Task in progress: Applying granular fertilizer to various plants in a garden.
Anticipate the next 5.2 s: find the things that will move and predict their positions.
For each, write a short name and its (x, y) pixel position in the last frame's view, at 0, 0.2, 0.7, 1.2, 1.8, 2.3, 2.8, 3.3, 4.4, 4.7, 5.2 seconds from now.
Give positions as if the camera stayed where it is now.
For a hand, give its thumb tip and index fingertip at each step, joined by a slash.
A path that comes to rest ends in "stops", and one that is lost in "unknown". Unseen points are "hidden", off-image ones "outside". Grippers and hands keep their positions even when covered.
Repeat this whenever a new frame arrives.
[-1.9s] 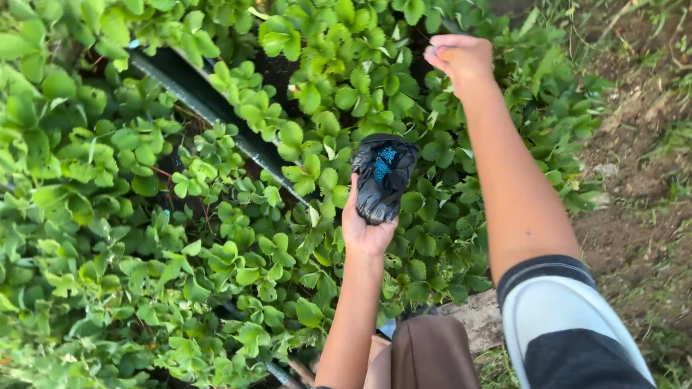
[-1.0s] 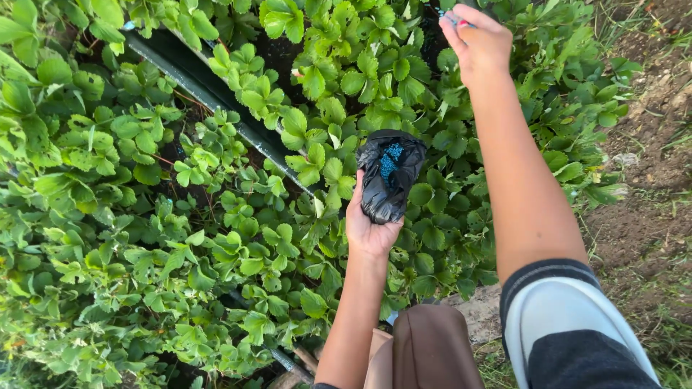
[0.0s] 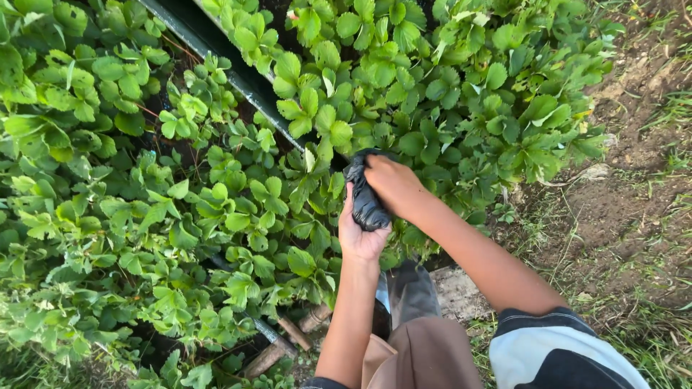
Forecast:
black plastic bag of blue fertilizer: (367, 192) (364, 197) (370, 185) (343, 182) (356, 181) (361, 183) (363, 182) (358, 189) (392, 160) (391, 156) (367, 179)
left hand: (349, 185)/(358, 184) (346, 190)/(356, 188) (339, 187)/(355, 179) (314, 188)/(329, 177) (327, 184)/(343, 176) (332, 185)/(348, 177) (334, 185)/(351, 176) (329, 192)/(344, 184) (361, 161)/(380, 154) (359, 158)/(376, 151) (335, 182)/(350, 172)
right hand: (375, 187)/(370, 181) (375, 192)/(370, 186) (424, 132)/(414, 126) (381, 95)/(374, 93) (438, 124)/(436, 120) (431, 99)/(432, 93) (454, 121)/(453, 110) (453, 120)/(447, 112) (406, 82)/(403, 79) (419, 83)/(422, 85) (427, 97)/(427, 77)

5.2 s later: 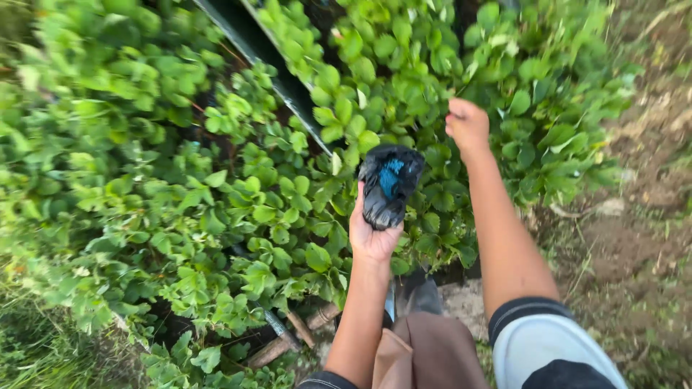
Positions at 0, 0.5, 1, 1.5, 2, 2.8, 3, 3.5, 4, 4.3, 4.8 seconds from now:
black plastic bag of blue fertilizer: (388, 185) (315, 240) (180, 374) outside outside outside outside outside outside outside outside
left hand: (360, 185)/(374, 177) (285, 241)/(295, 233) (162, 357)/(166, 365) outside outside outside outside outside outside outside outside
right hand: (449, 119)/(450, 101) (347, 209)/(342, 195) (194, 381)/(166, 374) outside outside outside outside outside outside outside outside

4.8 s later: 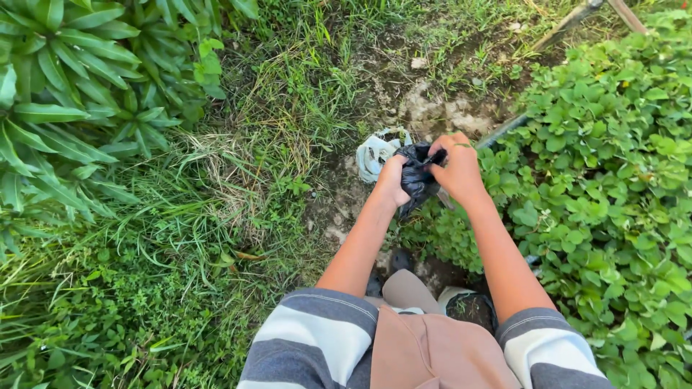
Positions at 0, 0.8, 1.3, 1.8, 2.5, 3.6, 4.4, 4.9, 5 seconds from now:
black plastic bag of blue fertilizer: (418, 176) (423, 106) (394, 63) (331, 41) (313, 77) (297, 111) (284, 126) (262, 142) (260, 146)
left hand: (410, 156)/(425, 155) (418, 88)/(419, 98) (378, 36)/(398, 50) (318, 27)/(339, 33) (298, 52)/(302, 59) (276, 93)/(278, 98) (264, 121)/(267, 122) (248, 142)/(250, 141) (245, 146)/(247, 145)
right hand: (432, 167)/(433, 154) (447, 81)/(443, 72) (415, 45)/(407, 29) (342, 27)/(332, 19) (331, 89)/(326, 89) (316, 131)/(299, 121) (284, 121)/(281, 123) (268, 130)/(267, 135) (265, 129)/(265, 136)

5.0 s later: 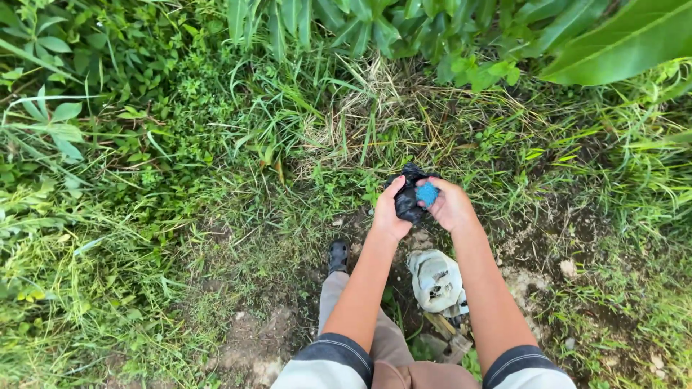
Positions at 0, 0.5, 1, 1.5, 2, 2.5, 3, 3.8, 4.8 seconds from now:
black plastic bag of blue fertilizer: (410, 194) (397, 192) (395, 193) (384, 197) (379, 205) (369, 197) (360, 195) (380, 195) (417, 191)
handful of blue fertilizer granules: (427, 193) (426, 181) (441, 180) (434, 180) (468, 148) (423, 117) (443, 135) (542, 110) hidden
left hand: (402, 177)/(405, 178) (385, 178)/(394, 177) (380, 180)/(389, 180) (371, 185)/(379, 185) (367, 194)/(374, 195) (356, 187)/(362, 186) (347, 186)/(355, 186) (368, 184)/(375, 184) (406, 176)/(414, 176)
right hand: (433, 178)/(424, 180) (436, 168)/(425, 169) (450, 169)/(442, 167) (440, 172)/(435, 169) (471, 146)/(472, 143) (428, 113)/(429, 107) (443, 129)/(442, 120) (546, 127)/(548, 122) (470, 156)/(469, 149)

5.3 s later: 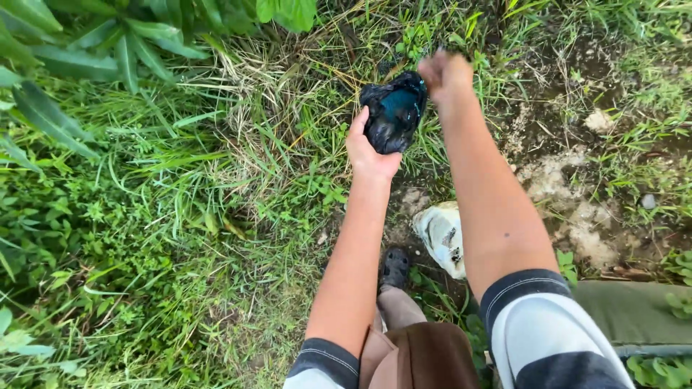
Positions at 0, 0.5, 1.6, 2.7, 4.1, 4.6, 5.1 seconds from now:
black plastic bag of blue fertilizer: (393, 113) (392, 128) (498, 221) (578, 154) outside outside outside
left hand: (363, 106)/(376, 100) (367, 116)/(378, 113) (476, 184)/(489, 189) (589, 98)/(598, 111) outside outside outside
right hand: (439, 54)/(438, 48) (441, 38)/(445, 20) (519, 242)/(516, 214) (582, 189)/(602, 154) outside outside outside

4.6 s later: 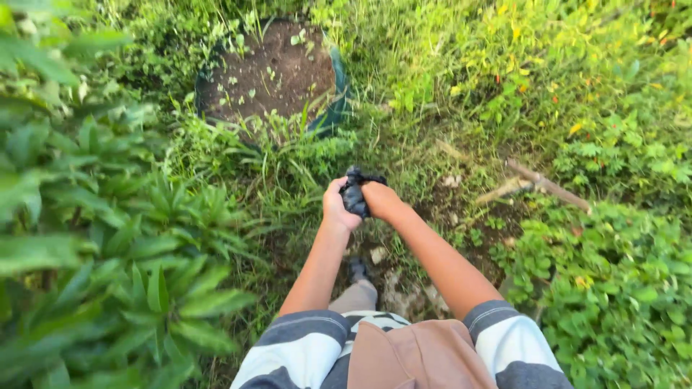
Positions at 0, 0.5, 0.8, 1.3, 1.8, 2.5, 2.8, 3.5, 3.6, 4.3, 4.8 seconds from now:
black plastic bag of blue fertilizer: (356, 192) (349, 155) (346, 137) (355, 96) (357, 75) (322, 41) (308, 36) (304, 41) (306, 39) outside outside
left hand: (345, 177)/(352, 181) (339, 135)/(345, 141) (334, 118)/(339, 124) (342, 82)/(348, 86) (343, 65)/(348, 67) (307, 34)/(314, 33) (294, 31)/(301, 31) (290, 38)/(295, 36) (292, 36)/(297, 33) outside outside
right hand: (361, 201)/(358, 197) (356, 166)/(355, 163) (351, 151)/(350, 148) (366, 111)/(363, 106) (366, 80)/(362, 77) (332, 43)/(327, 42) (319, 38)/(312, 35) (311, 37)/(304, 36) (312, 36)/(306, 36) outside outside

